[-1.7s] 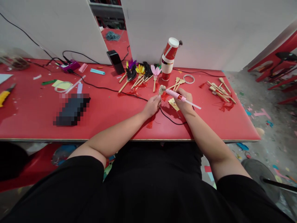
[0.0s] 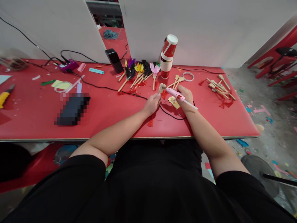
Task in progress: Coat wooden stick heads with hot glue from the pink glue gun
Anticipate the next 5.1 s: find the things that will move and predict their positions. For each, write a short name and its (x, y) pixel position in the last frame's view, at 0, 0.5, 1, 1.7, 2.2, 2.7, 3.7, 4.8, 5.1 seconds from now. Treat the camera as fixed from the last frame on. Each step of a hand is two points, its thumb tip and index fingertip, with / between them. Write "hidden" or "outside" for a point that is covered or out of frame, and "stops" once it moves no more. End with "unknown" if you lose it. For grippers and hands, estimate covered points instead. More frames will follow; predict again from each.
pink glue gun: (176, 95) (176, 95) (177, 95) (177, 95) (177, 95) (177, 95) hidden (178, 97) (184, 94)
left hand: (163, 90)/(158, 100) (163, 90)/(158, 101) (163, 90)/(157, 100) (163, 92)/(158, 100) (163, 92)/(158, 100) (162, 92)/(158, 100) (162, 91)/(156, 101) (163, 93)/(159, 100) (162, 99)/(159, 100)

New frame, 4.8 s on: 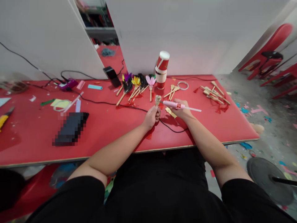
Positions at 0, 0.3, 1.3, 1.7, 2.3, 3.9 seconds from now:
pink glue gun: (175, 105) (180, 103) (182, 104) (182, 104) (176, 105) (174, 105)
right hand: (168, 107)/(173, 107) (172, 104)/(180, 105) unknown

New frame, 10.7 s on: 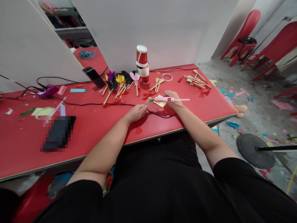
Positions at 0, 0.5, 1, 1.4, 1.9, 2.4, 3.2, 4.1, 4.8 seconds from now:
left hand: (151, 106)/(143, 112) (150, 112)/(142, 116) (150, 112)/(142, 116) (150, 107)/(143, 112) (148, 104)/(142, 109) (149, 102)/(142, 109) (152, 100)/(152, 106) (154, 100)/(154, 105) (152, 100)/(152, 107)

